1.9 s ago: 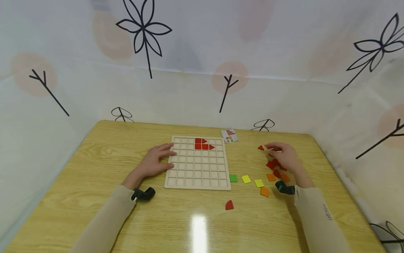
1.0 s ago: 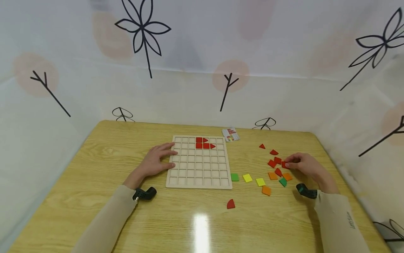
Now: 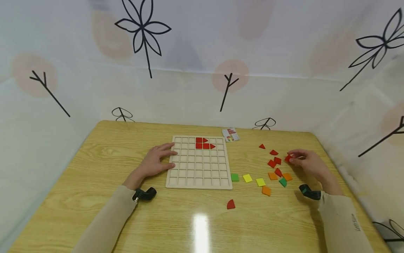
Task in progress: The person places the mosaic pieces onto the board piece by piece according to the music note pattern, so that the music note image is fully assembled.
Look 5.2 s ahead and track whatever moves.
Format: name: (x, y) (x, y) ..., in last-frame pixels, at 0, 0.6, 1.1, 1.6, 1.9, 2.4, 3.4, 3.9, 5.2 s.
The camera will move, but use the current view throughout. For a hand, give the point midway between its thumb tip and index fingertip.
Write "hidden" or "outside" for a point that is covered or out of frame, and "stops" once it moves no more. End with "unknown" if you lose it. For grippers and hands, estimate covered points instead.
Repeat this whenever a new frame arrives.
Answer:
red square tile: (288, 159) (265, 149) (230, 148) (206, 150) (200, 151) stops
right hand: (294, 158) (270, 151) (237, 148) (211, 150) (206, 152) (204, 152) (221, 147) (268, 150) (286, 160)

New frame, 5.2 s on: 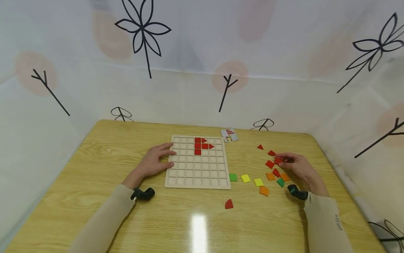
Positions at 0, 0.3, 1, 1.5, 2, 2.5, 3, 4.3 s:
red square tile: (278, 161) (279, 161) (283, 157) (264, 151) (228, 147) (206, 149) (205, 152) (205, 152)
right hand: (284, 161) (284, 161) (288, 156) (271, 149) (236, 146) (213, 149) (212, 151) (246, 144)

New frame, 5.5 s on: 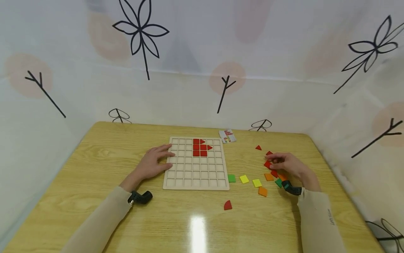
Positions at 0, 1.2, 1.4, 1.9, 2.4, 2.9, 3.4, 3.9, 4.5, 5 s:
red square tile: (268, 164) (268, 162) (262, 155) (235, 150) (216, 150) (211, 153) stops
right hand: (274, 163) (273, 161) (268, 155) (242, 150) (223, 150) (217, 153) (217, 153) (217, 153) (223, 149) (251, 146)

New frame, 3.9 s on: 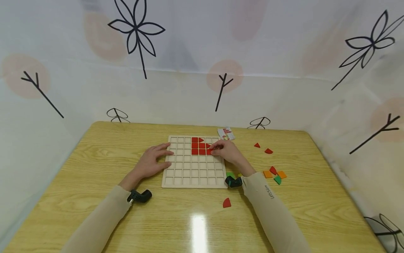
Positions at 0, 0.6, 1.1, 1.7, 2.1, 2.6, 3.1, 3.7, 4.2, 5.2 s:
red triangle tile: (257, 145) (257, 145) (256, 145) (256, 145) (256, 145) (257, 145) (249, 145) (232, 146) (222, 149) (216, 151)
right hand: (216, 151) (222, 147) (250, 143) (263, 144) (263, 145) (263, 146) (256, 146) (239, 147) (228, 149) (222, 152)

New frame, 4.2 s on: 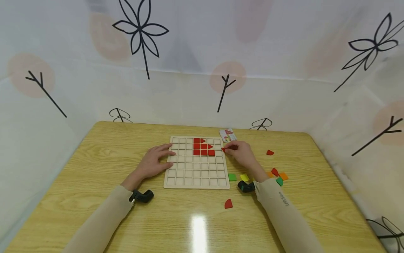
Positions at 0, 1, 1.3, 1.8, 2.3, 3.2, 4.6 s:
right hand: (230, 150) (224, 153) (223, 153) (223, 154) (224, 152) (261, 150) (289, 173)

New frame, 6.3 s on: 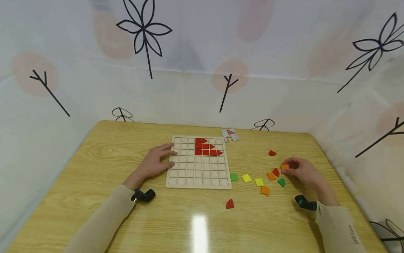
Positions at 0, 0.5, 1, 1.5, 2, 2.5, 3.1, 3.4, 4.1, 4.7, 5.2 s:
orange square tile: (285, 167) (286, 163) (274, 157) (255, 153) (235, 151) (214, 154) (203, 158) (202, 158) stops
right hand: (288, 169) (292, 161) (281, 157) (263, 154) (243, 153) (221, 156) (209, 159) (208, 159) (206, 160) (205, 160) (210, 156)

